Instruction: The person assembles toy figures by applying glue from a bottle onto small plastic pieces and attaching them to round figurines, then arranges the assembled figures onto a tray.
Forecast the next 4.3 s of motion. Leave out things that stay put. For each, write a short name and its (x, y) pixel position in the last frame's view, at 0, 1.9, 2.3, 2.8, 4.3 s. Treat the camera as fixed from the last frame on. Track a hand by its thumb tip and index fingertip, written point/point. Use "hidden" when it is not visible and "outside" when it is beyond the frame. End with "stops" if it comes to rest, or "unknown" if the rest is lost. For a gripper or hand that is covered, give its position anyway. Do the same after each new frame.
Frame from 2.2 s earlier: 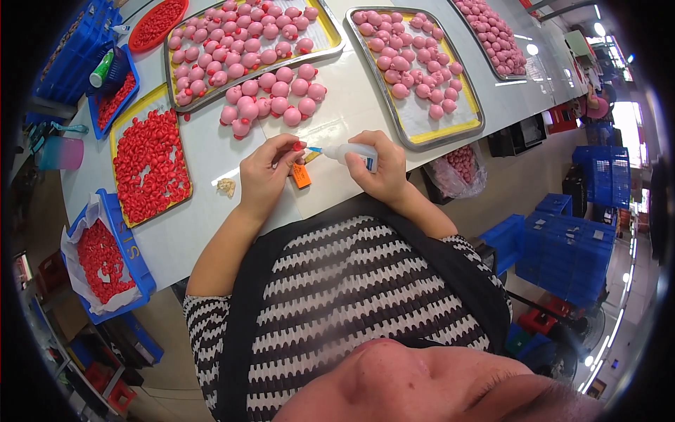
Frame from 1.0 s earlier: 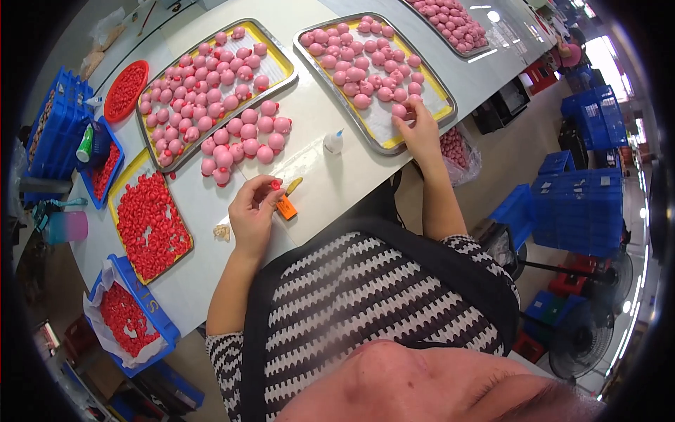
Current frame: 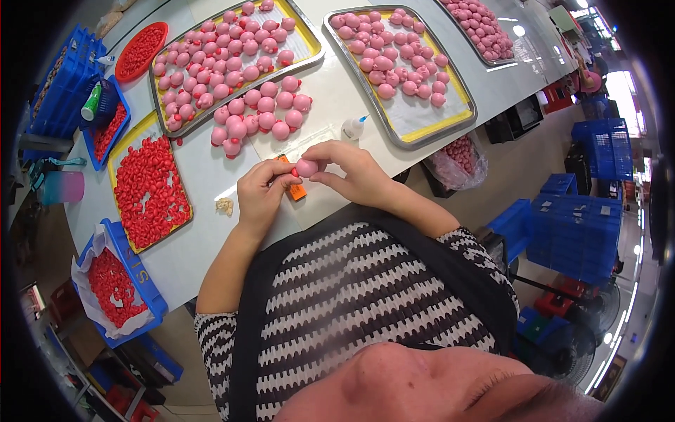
white glue bottle with blue nozzle: (353, 129) (353, 129) (353, 129) (353, 129) (358, 109)
small red plastic piece: (294, 171) (303, 189) (304, 192) hidden hidden
round pink figurine: (307, 167) (308, 179) (308, 182) (280, 143) (305, 144)
handful of pink figurines: (232, 127) (232, 127) (232, 127) (232, 127) (240, 110)
left hand: (290, 176)/(290, 168) (310, 187)/(305, 147) (310, 193)/(314, 159) (272, 150)/(273, 137) (276, 137)/(261, 99)
right hand: (316, 178)/(308, 156) (319, 181)/(302, 166) (320, 183)/(300, 172) (300, 162)/(287, 133) (345, 116)/(367, 98)

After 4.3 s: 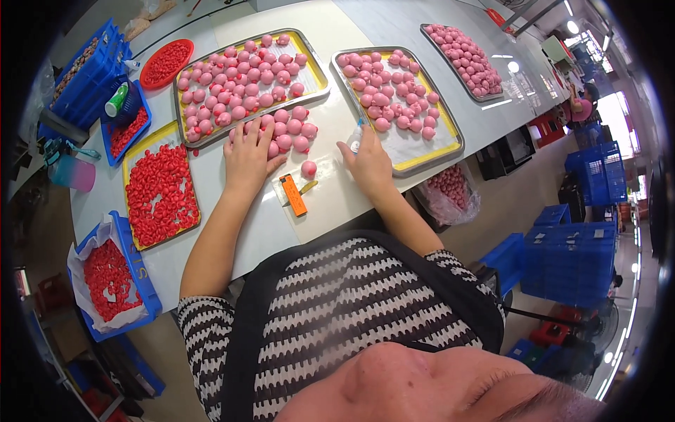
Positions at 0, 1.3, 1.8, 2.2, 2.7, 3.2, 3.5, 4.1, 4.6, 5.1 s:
handful of pink figurines: (296, 128) (286, 124) (289, 122) (290, 100) (299, 66) (304, 78) stops
handful of pink figurines: (253, 132) (259, 142) (252, 141) (251, 142) (252, 140) (242, 141) (219, 123) (259, 71) hidden hidden
small handful of pink figurines: hidden hidden hidden hidden (271, 121) (264, 125) (253, 124) (289, 46) hidden hidden
round pink figurine: hidden hidden hidden hidden hidden hidden hidden (263, 139) (257, 138) (249, 131)
round pink figurine: hidden hidden hidden hidden hidden hidden hidden (290, 122) (290, 122) (293, 77)
left hand: (283, 160)/(273, 124) (277, 161)/(274, 135) (270, 158)/(268, 139) (264, 156)/(263, 135) (264, 155)/(263, 135) (258, 146)/(250, 127) (238, 126)/(229, 108) (267, 86)/(272, 63) (265, 159)/(256, 141) (255, 144)/(252, 127)
right hand: (345, 146)/(365, 131) (287, 151)/(274, 122) (282, 147)/(281, 132) (278, 113)/(280, 94) (284, 69)/(298, 54) (261, 128)/(278, 101) (252, 146)/(249, 130) (278, 53)/(286, 53) (271, 102)/(274, 90) (275, 95)/(281, 91)

